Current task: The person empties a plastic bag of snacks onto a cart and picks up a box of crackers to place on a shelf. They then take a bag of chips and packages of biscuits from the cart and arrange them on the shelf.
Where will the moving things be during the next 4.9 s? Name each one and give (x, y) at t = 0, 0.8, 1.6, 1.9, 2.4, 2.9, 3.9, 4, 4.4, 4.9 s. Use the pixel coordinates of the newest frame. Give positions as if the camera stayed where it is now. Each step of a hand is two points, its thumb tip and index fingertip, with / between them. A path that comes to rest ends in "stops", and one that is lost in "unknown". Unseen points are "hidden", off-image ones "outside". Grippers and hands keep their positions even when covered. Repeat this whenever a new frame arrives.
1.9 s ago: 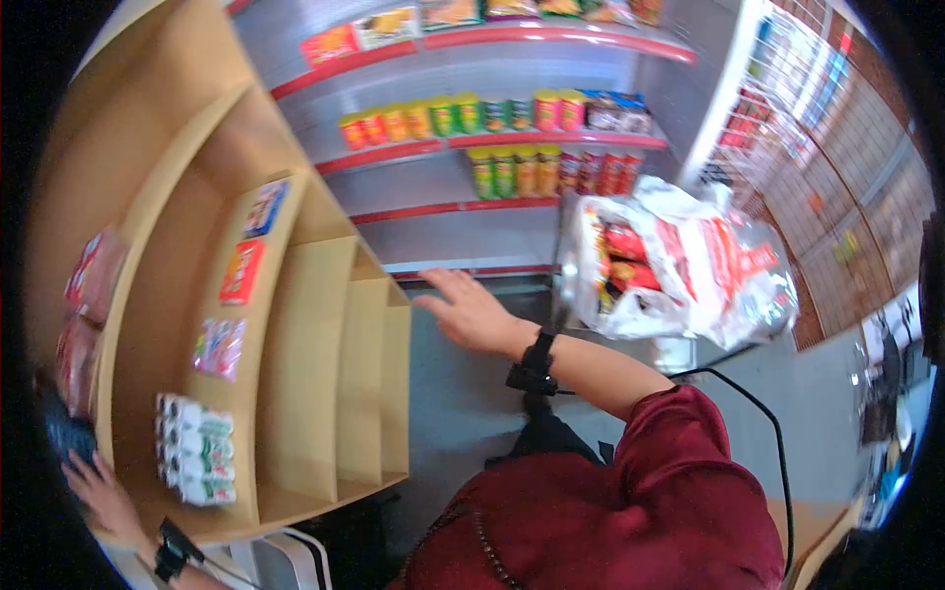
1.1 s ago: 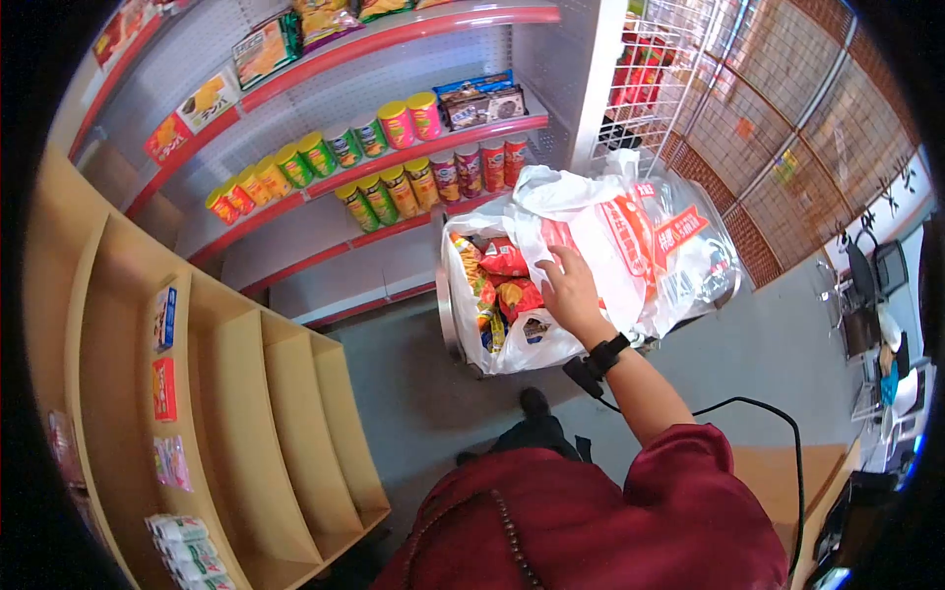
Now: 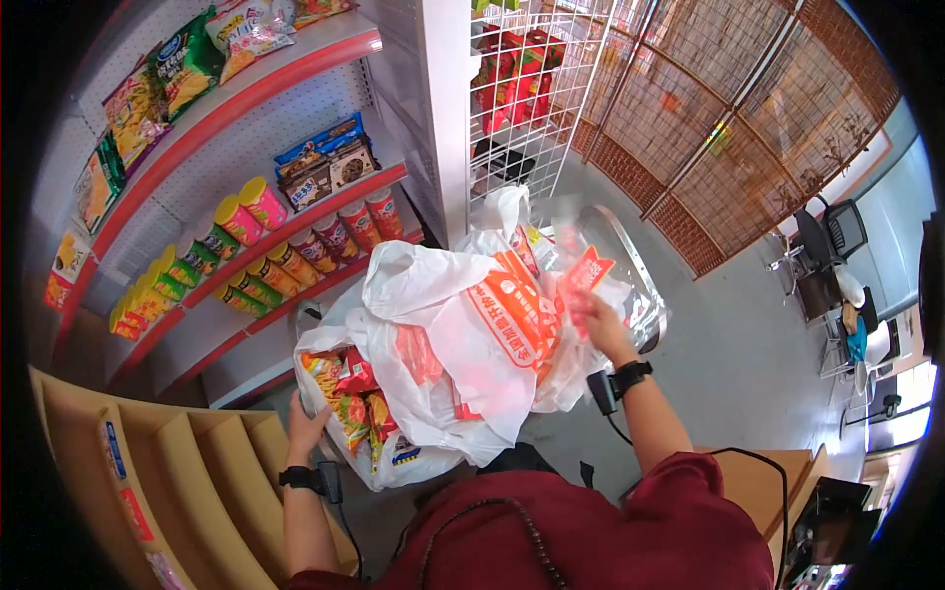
clear plastic bag with red label: (582, 277) (351, 285) (315, 419) (381, 355) (301, 440) (404, 528) hidden hidden hidden hidden
left hand: (325, 405)/(296, 388) (322, 430)/(301, 385) (254, 490)/(259, 476) (333, 421)/(334, 405) (267, 494)/(271, 484) (320, 572)/(324, 568) (338, 465)/(334, 453) (339, 466)/(335, 454) (321, 456)/(311, 446) (392, 422)/(391, 413)
right hand: (582, 318)/(576, 290) (392, 386)/(358, 361) (377, 422)/(384, 388) (462, 364)/(476, 354) (388, 470)/(375, 461) (447, 517)/(441, 517) (481, 409)/(479, 407) (485, 418)/(483, 417) (547, 433)/(550, 431) (512, 306)/(515, 279)

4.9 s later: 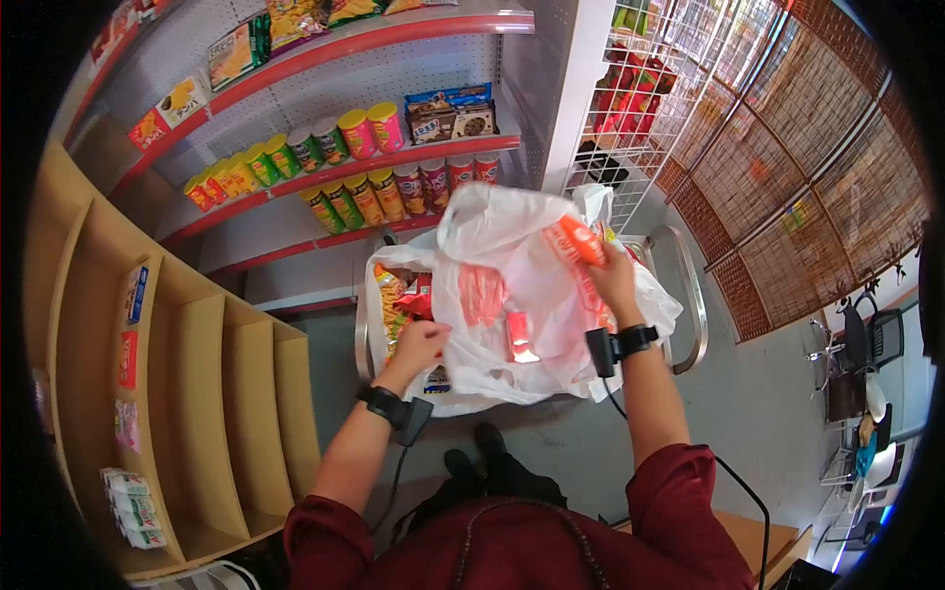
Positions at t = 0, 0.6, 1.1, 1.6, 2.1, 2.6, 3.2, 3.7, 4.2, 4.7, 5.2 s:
white plastic bag with orange print: (520, 292) (483, 280) (527, 289) (528, 288) (514, 244) (514, 244) (514, 244) (514, 244) (514, 244) (514, 244) hidden
red cracker box: (520, 336) (475, 343) (496, 335) (422, 305) (354, 320) (216, 371) (147, 405) (139, 293) (117, 130) (132, 83) (134, 82)
left hand: (448, 337)/(448, 330) (442, 355)/(460, 333) (481, 359)/(483, 324) (375, 315)/(395, 296) (302, 333)/(313, 306) (184, 411)/(188, 387) (129, 427)/(135, 409) (126, 311)/(124, 297) (118, 173)/(112, 167) (141, 133)/(119, 130) (147, 128)/(142, 113)
right hand: (588, 267)/(597, 246) (585, 302)/(582, 296) (615, 311)/(610, 306) (618, 265)/(621, 255) (431, 239)/(416, 199) (229, 330)/(226, 306) (154, 380)/(149, 352) (150, 278)/(146, 253) (129, 121)/(132, 105) (143, 76)/(148, 62) (146, 73)/(151, 62)

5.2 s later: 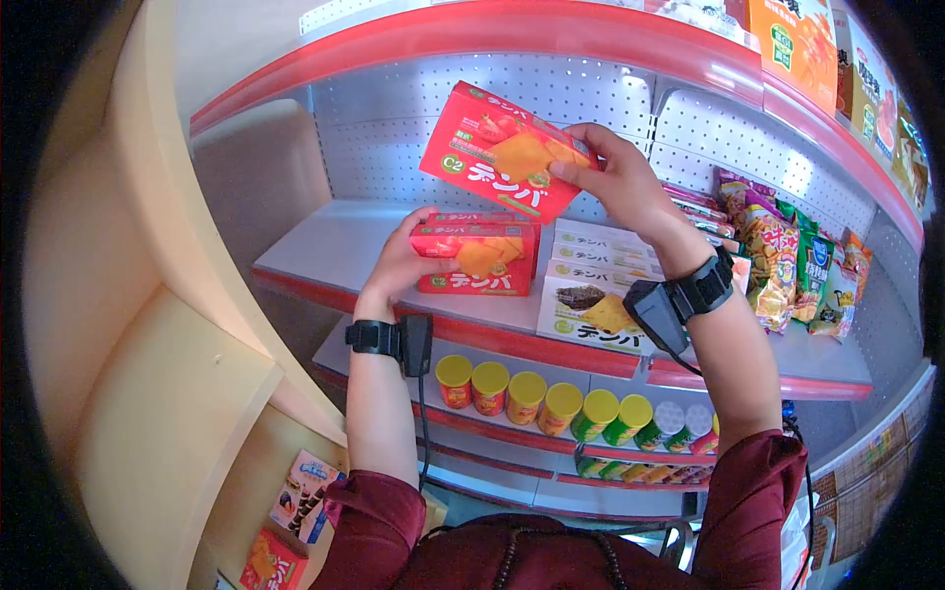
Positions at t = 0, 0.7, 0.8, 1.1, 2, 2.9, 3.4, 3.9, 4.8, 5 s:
red cracker box: (506, 153) (467, 227) (465, 247) (470, 278) (457, 244) (472, 212) (468, 224) (484, 228) hidden hidden
pair of red cracker boxes: (477, 257) (473, 279) (473, 279) (473, 279) (473, 279) (466, 273) (465, 280) (469, 280) (475, 296) (475, 296)
left hand: (458, 268)/(440, 213) (403, 240)/(393, 212) (380, 223)/(388, 210) (439, 251)/(425, 219) (381, 213)/(429, 212) (440, 294)/(426, 224) (451, 298)/(426, 222) (441, 285)/(400, 231) outside outside
right hand: (556, 168)/(562, 144) (508, 230)/(516, 203) (503, 243)/(510, 211) (501, 268)/(508, 218) (499, 246)/(499, 216) (502, 224)/(499, 200) (493, 268)/(500, 225) (537, 242)/(532, 205) outside outside

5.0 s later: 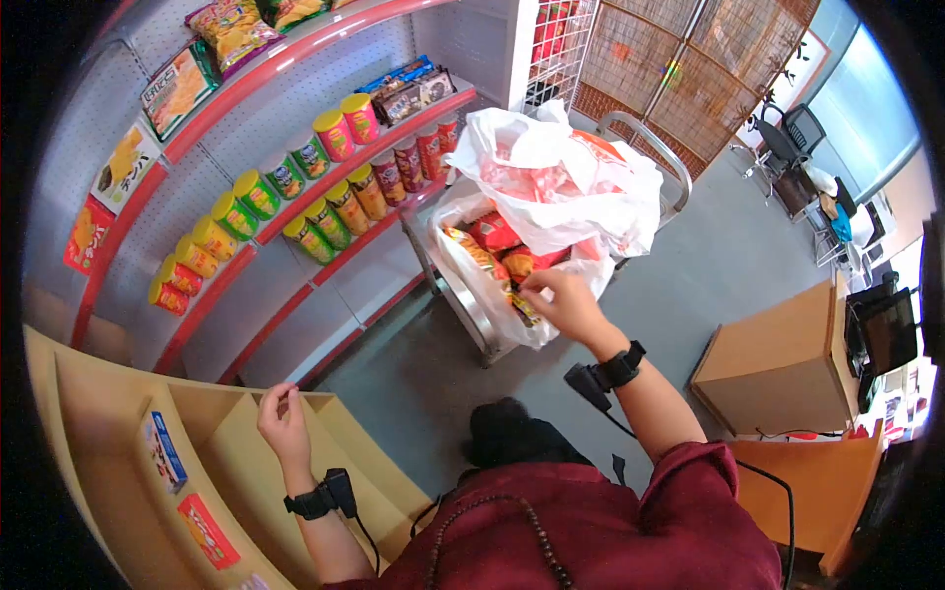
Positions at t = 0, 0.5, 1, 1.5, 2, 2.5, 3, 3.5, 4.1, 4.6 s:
white plastic bag with orange print: (558, 180) (560, 184) (590, 214) (557, 238) (555, 309) (550, 456) (626, 452) (639, 391) (616, 409) (594, 428)
left hand: (289, 391)/(289, 386) (537, 295)/(508, 254) (601, 297)/(599, 279) (554, 426)/(504, 445) (579, 483)/(529, 474) outside/(529, 561) (624, 536)/(595, 548) (625, 501)/(590, 500) (626, 481)/(620, 472) (557, 560)/(539, 570)
right hand: (529, 290)/(530, 285) (625, 212)/(625, 191) (640, 200)/(640, 178) (646, 161)/(629, 173) (655, 195)/(642, 201) (631, 373)/(610, 348) (694, 394)/(704, 383) (709, 309)/(704, 307) (696, 373)/(677, 356) (696, 283)/(686, 275)

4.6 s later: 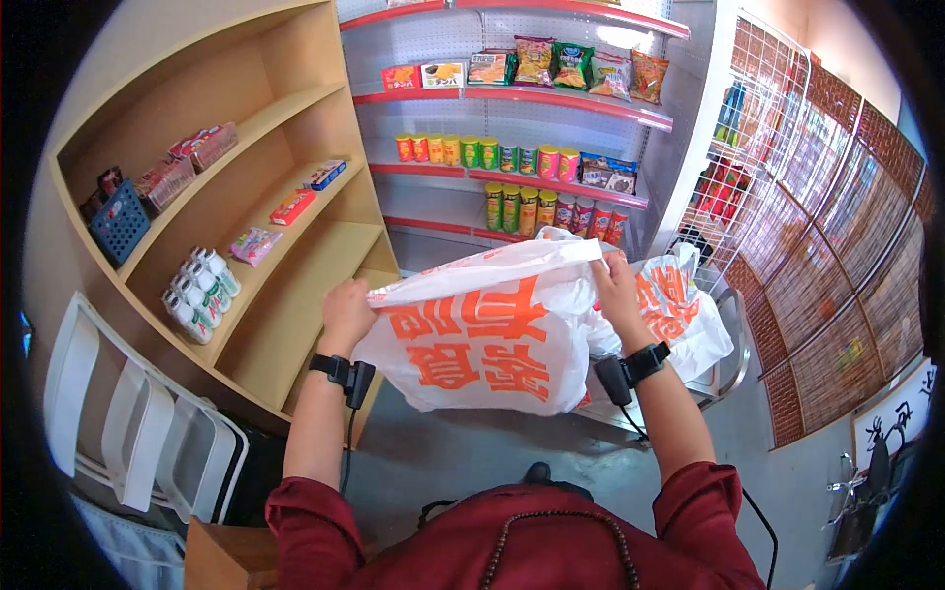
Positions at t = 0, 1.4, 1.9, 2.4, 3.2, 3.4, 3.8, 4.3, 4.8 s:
white plastic bag with orange print: (480, 332) (459, 350) (431, 339) (445, 337) (488, 335) (498, 329) (468, 333) (480, 354) (463, 365)
left hand: (379, 308)/(371, 295) (351, 270)/(356, 276) (376, 256)/(384, 259) (342, 269)/(345, 264) (423, 366)/(428, 339) (398, 353)/(392, 345) (353, 293)/(353, 288) (455, 312)/(446, 273) (453, 315)/(435, 302)
right hand: (589, 266)/(590, 264) (595, 298)/(603, 288) (530, 317)/(530, 310) (558, 288)/(551, 291) (535, 254)/(528, 245) (571, 242)/(570, 225) (578, 289)/(586, 269) (492, 300)/(495, 290) (477, 289)/(481, 282)

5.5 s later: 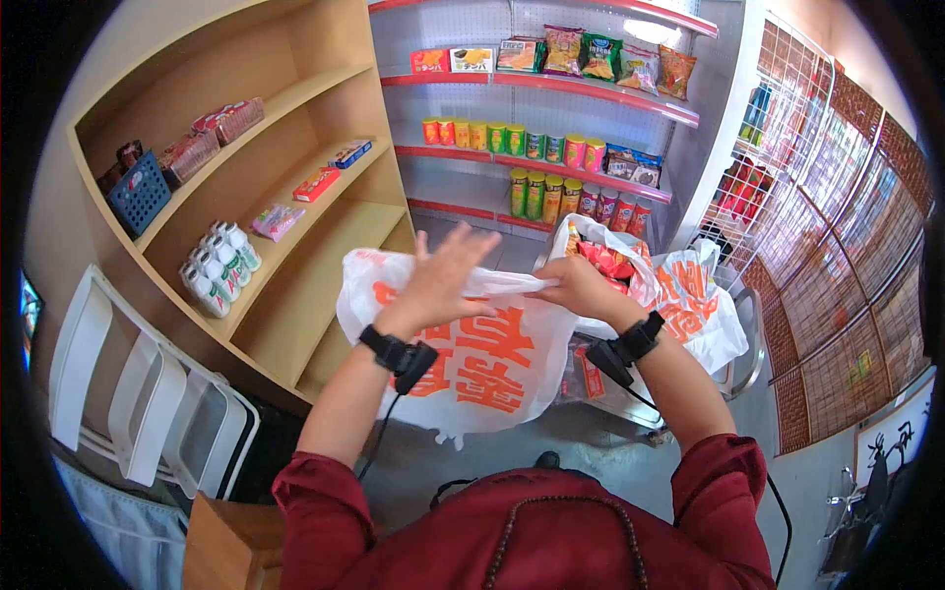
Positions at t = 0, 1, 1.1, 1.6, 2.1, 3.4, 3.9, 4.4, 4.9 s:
white plastic bag with orange print: (465, 347) (431, 298) (426, 302) (449, 289) (489, 299) (501, 335) (492, 318) (507, 305) (504, 304)
left hand: (480, 290)/(480, 235) (330, 240)/(354, 232) (327, 250)/(352, 241) (361, 253)/(394, 245) (381, 300)/(387, 290) (449, 313)/(432, 244) (430, 262)/(421, 241) (442, 290)/(446, 279) (453, 324)/(457, 290)
right hand: (537, 293)/(539, 283) (498, 317)/(488, 309) (488, 315)/(480, 310) (493, 296)/(482, 287) (560, 247)/(555, 238) (517, 290)/(515, 280) (541, 323)/(536, 312) (557, 279)/(551, 275) (569, 273)/(570, 253)

